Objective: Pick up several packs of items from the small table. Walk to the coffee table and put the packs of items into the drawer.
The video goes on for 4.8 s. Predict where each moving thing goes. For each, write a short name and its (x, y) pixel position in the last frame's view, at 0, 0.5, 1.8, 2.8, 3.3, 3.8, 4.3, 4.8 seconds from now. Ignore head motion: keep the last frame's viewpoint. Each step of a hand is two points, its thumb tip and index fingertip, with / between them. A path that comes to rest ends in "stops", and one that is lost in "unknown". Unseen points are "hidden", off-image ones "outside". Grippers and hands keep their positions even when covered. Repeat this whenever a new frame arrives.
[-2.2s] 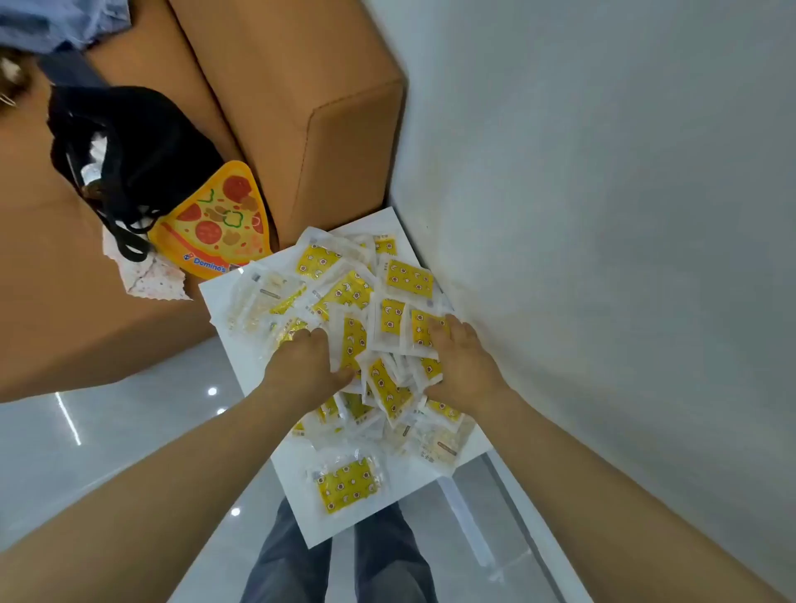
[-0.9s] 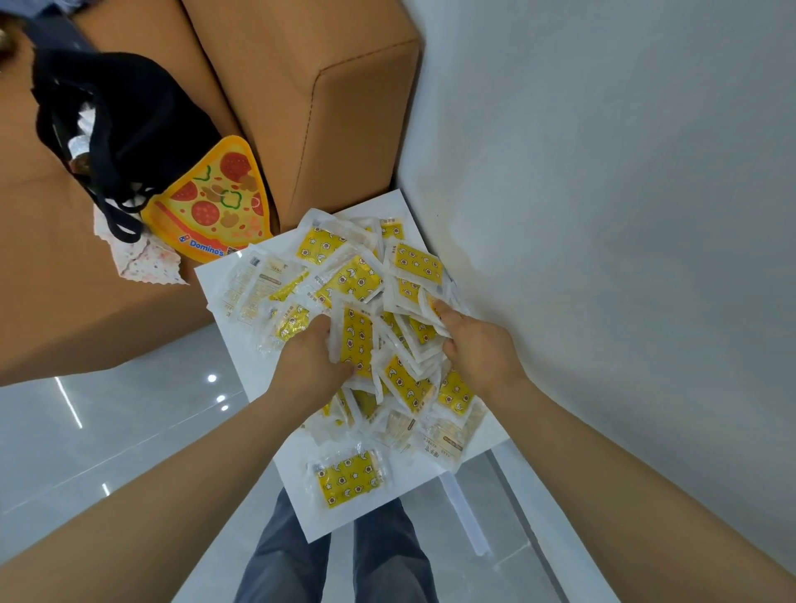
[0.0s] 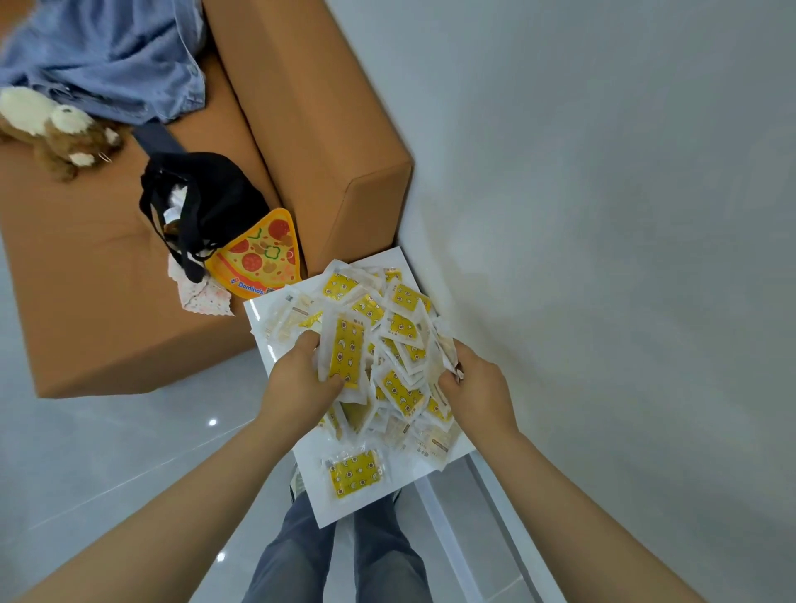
bunch of yellow and white packets: (345, 356) (234, 417) outside outside outside outside outside outside
bunch of yellow and white packets: (443, 352) (372, 390) outside outside outside outside outside outside
left hand: (341, 373)/(329, 344) (232, 441)/(204, 421) outside outside outside outside outside outside
right hand: (447, 370)/(439, 339) (384, 409)/(360, 368) outside outside outside outside outside outside

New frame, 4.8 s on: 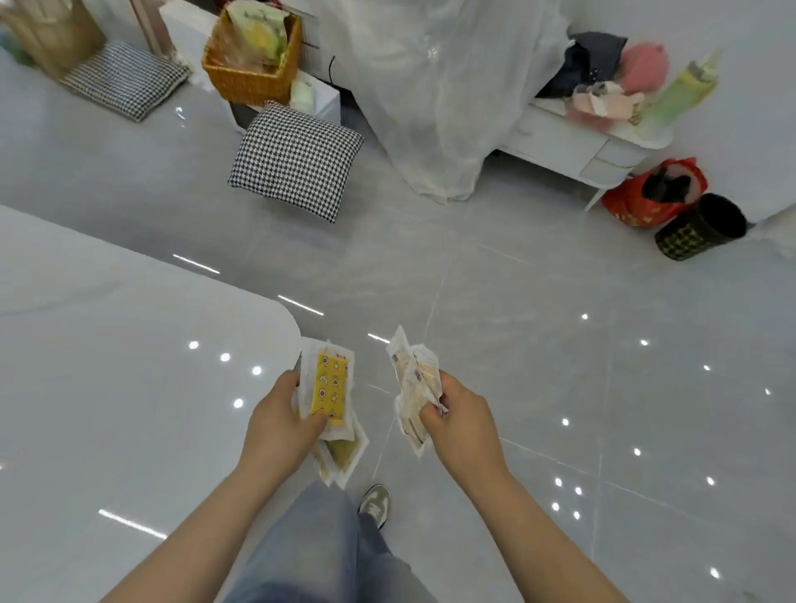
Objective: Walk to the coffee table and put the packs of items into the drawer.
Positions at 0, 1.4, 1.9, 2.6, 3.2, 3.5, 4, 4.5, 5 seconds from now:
bunch of yellow and white packets: (331, 404) (209, 192) (162, 184) (125, 183) (190, 183) (184, 183) (160, 219) (173, 281) (168, 314)
bunch of yellow and white packets: (414, 388) (222, 122) (154, 117) (80, 132) (110, 141) (97, 146) (70, 180) (99, 242) (107, 263)
left hand: (326, 412)/(315, 387) (204, 184)/(184, 182) (156, 173)/(136, 180) (119, 171)/(111, 184) (187, 173)/(185, 185) (178, 171)/(176, 191) (159, 208)/(161, 217) (173, 272)/(175, 281) (168, 305)/(178, 317)
right hand: (427, 399)/(415, 378) (232, 116)/(209, 118) (161, 109)/(149, 119) (79, 119)/(81, 133) (107, 135)/(107, 136) (94, 137)/(98, 143) (69, 174)/(71, 184) (98, 235)/(99, 241) (106, 259)/(105, 261)

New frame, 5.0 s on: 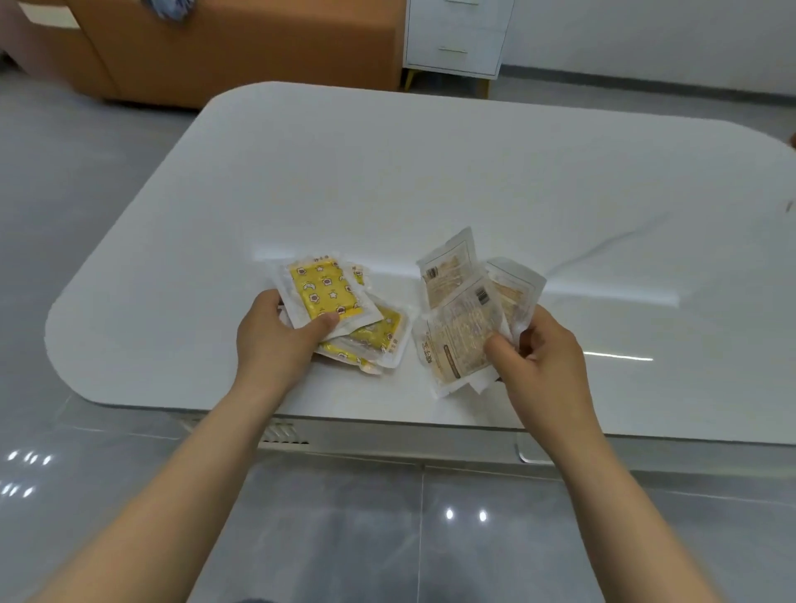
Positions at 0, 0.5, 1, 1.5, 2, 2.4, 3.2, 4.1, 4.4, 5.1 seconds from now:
bunch of yellow and white packets: (473, 316) (515, 359) (642, 483) (671, 536) (651, 537) (641, 537) (650, 559) (546, 495) (499, 470) (445, 452)
white drawer with metal handle: (535, 451) (535, 451) (535, 451) (535, 451) (537, 448) (532, 443) (569, 539) (579, 586) outside (573, 590)
left hand: (330, 306)/(304, 294) (325, 367)/(295, 328) (469, 510)/(459, 467) (540, 517)/(538, 465) (514, 504)/(527, 463) (512, 502)/(525, 461) (525, 597)/(529, 554) outside outside outside
right hand: (491, 337)/(475, 313) (548, 415)/(536, 398) outside outside outside outside outside outside (553, 562)/(519, 534) (457, 534)/(451, 476)

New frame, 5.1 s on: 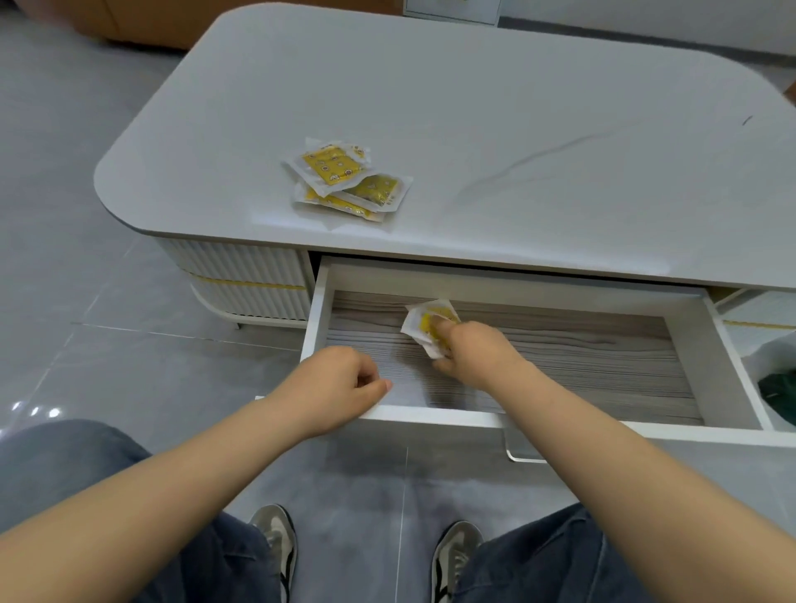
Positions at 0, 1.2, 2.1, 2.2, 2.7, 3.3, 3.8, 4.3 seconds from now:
bunch of yellow and white packets: (347, 180) (357, 180) (384, 236) (387, 238) (407, 250) (419, 345) (394, 362) (394, 362)
bunch of yellow and white packets: (430, 327) (445, 358) stops
left hand: (389, 374)/(367, 395) (348, 199)/(355, 154) (355, 281)/(369, 200) (360, 275)/(374, 207) (377, 256)/(378, 252) (410, 351)/(390, 357) (379, 317)/(378, 300) (335, 253)/(333, 247)
right hand: (436, 357)/(433, 319) (385, 217)/(383, 173) (400, 272)/(407, 251) (400, 270)/(407, 247) (446, 263)/(437, 255) (464, 344)/(458, 347) (436, 320)/(431, 298) (396, 256)/(393, 251)

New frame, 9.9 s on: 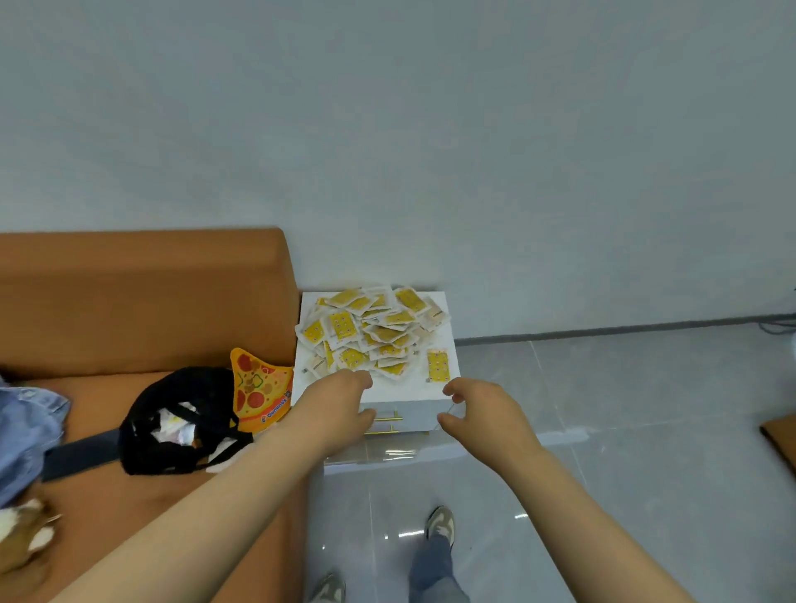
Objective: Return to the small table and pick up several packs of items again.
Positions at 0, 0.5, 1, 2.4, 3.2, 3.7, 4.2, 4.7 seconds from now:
handful of yellow and white packets: hidden hidden (360, 254) (356, 286) (355, 288) (348, 297) (347, 310) (348, 311)
left hand: (375, 401)/(373, 374) (382, 342)/(368, 327) (362, 300)/(349, 297) (371, 304)/(347, 292) (356, 297)/(351, 295) (332, 301)/(338, 300) (332, 318)/(333, 318) (335, 319)/(333, 318)
right hand: (442, 407)/(444, 381) (441, 317)/(431, 303) (417, 280)/(410, 272) (396, 290)/(387, 280) (390, 306)/(380, 288) (383, 314)/(368, 291) (378, 317)/(361, 296) (374, 310)/(358, 295)

